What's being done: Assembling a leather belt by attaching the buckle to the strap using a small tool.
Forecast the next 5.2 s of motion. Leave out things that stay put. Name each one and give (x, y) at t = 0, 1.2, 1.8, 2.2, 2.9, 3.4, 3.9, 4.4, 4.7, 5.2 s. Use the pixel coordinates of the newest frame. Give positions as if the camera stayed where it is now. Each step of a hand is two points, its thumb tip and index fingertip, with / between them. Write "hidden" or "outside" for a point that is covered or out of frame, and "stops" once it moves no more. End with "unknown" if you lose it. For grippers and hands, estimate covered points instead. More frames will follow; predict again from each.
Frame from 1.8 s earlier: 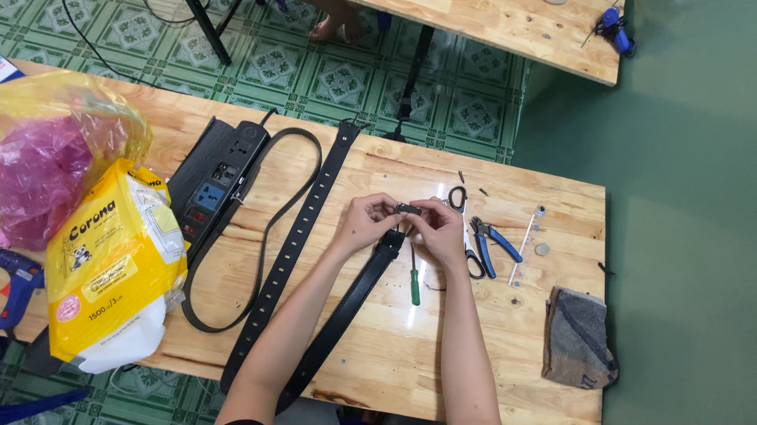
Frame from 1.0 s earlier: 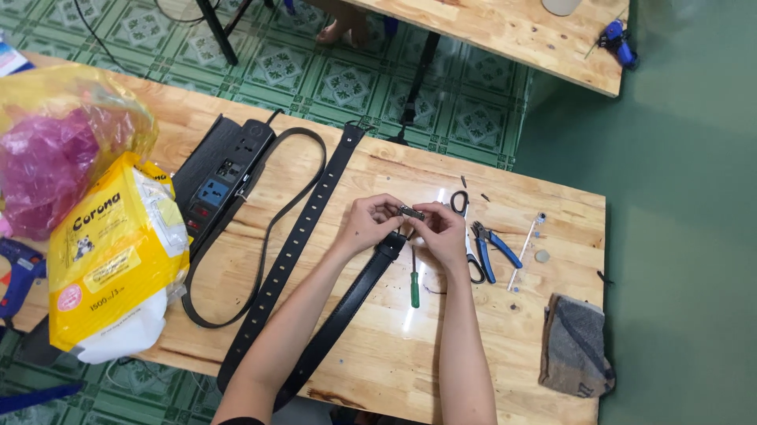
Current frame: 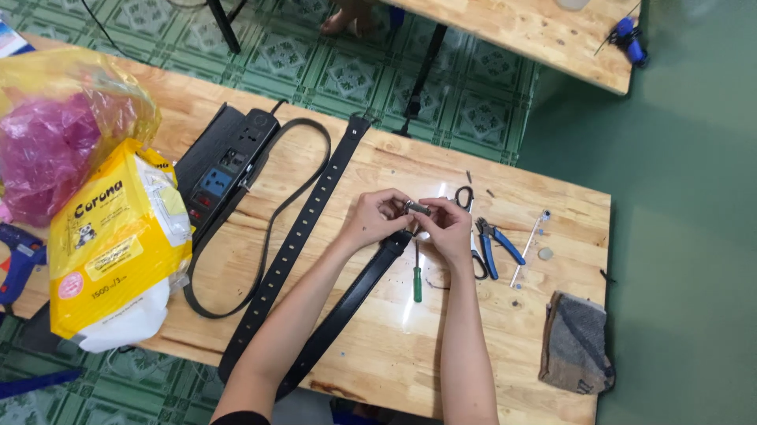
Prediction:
left hand: (413, 223)/(412, 205) (412, 221)/(414, 198) (411, 215)/(414, 197) (408, 218)/(411, 201) (403, 207)/(403, 191) (397, 197)/(397, 184) (396, 195)/(394, 183) (398, 198)/(398, 186) (402, 208)/(403, 191) (402, 214)/(406, 190)
right hand: (409, 215)/(416, 202) (413, 216)/(422, 201) (414, 216)/(422, 202) (409, 219)/(419, 204) (393, 240)/(407, 196) (396, 239)/(407, 190) (390, 243)/(413, 183) (393, 232)/(408, 191) (416, 219)/(410, 196) (412, 218)/(412, 201)

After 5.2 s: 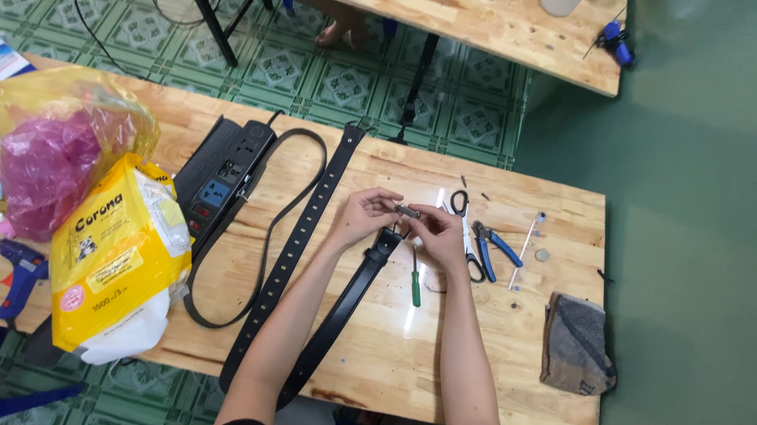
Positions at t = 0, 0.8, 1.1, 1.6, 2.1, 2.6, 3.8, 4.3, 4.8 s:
left hand: (398, 219)/(401, 195) (400, 216)/(403, 198) (397, 220)/(403, 200) (398, 221)/(403, 199) (398, 218)/(404, 200) (399, 210)/(404, 197) (398, 214)/(405, 197) (407, 216)/(409, 206) (410, 221)/(405, 221)
right hand: (408, 223)/(407, 206) (410, 223)/(406, 207) (409, 224)/(407, 208) (408, 225)/(406, 208) (411, 224)/(408, 208) (412, 225)/(409, 210) (428, 209)/(429, 196) (431, 205)/(428, 199) (419, 209)/(416, 201)

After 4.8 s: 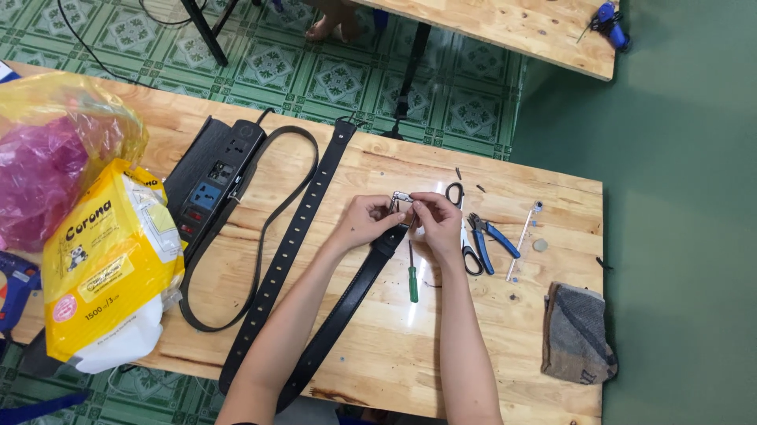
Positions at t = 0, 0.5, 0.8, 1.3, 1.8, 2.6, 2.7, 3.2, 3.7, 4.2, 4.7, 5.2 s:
black leather belt with metal buckle: (350, 299) (351, 297) (355, 298) (359, 291) (338, 275) (331, 284) (330, 286) (332, 286) (331, 286) (336, 283) (338, 281) (335, 289)
small green-handled screwdriver: (412, 270) (412, 270) (412, 270) (412, 270) (412, 270) (404, 269) (407, 259) (429, 215) (439, 212) (429, 226) (415, 217) (416, 217)
left hand: (404, 215)/(400, 216) (408, 220)/(404, 216) (409, 234)/(406, 219) (402, 237)/(407, 214) (380, 188)/(376, 173) (383, 190)/(381, 184) (382, 190)/(381, 184) (379, 187)/(379, 183) (380, 187)/(382, 181) (387, 190)/(394, 186) (391, 194)/(396, 185) (391, 197)/(394, 183)
right hand: (414, 203)/(410, 195) (414, 204)/(414, 194) (423, 199)/(425, 191) (448, 192)/(446, 185) (404, 211)/(422, 230) (390, 276)/(396, 256) (398, 266)/(401, 247) (427, 221)/(429, 202) (431, 212)/(421, 215) (421, 215)/(418, 208) (410, 213)/(407, 207) (411, 213)/(410, 207)

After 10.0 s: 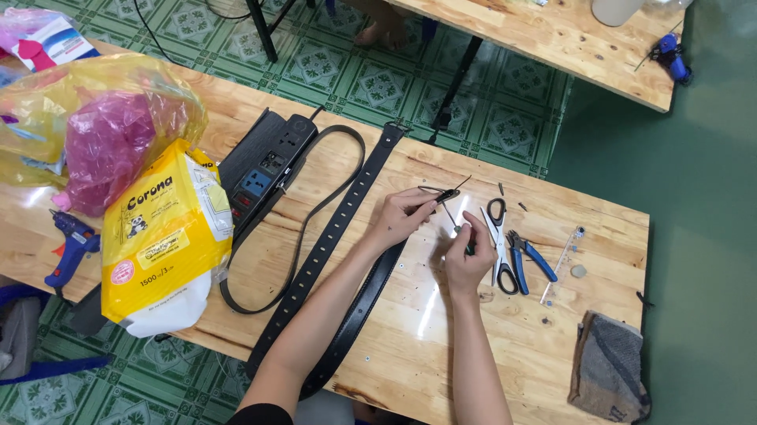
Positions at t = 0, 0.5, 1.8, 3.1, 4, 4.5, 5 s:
right hand: (467, 223)/(464, 210) (472, 227)/(477, 218) (463, 226)/(476, 218) (479, 226)/(493, 218) (476, 228)/(485, 215) (467, 226)/(483, 213) (467, 226)/(477, 215)

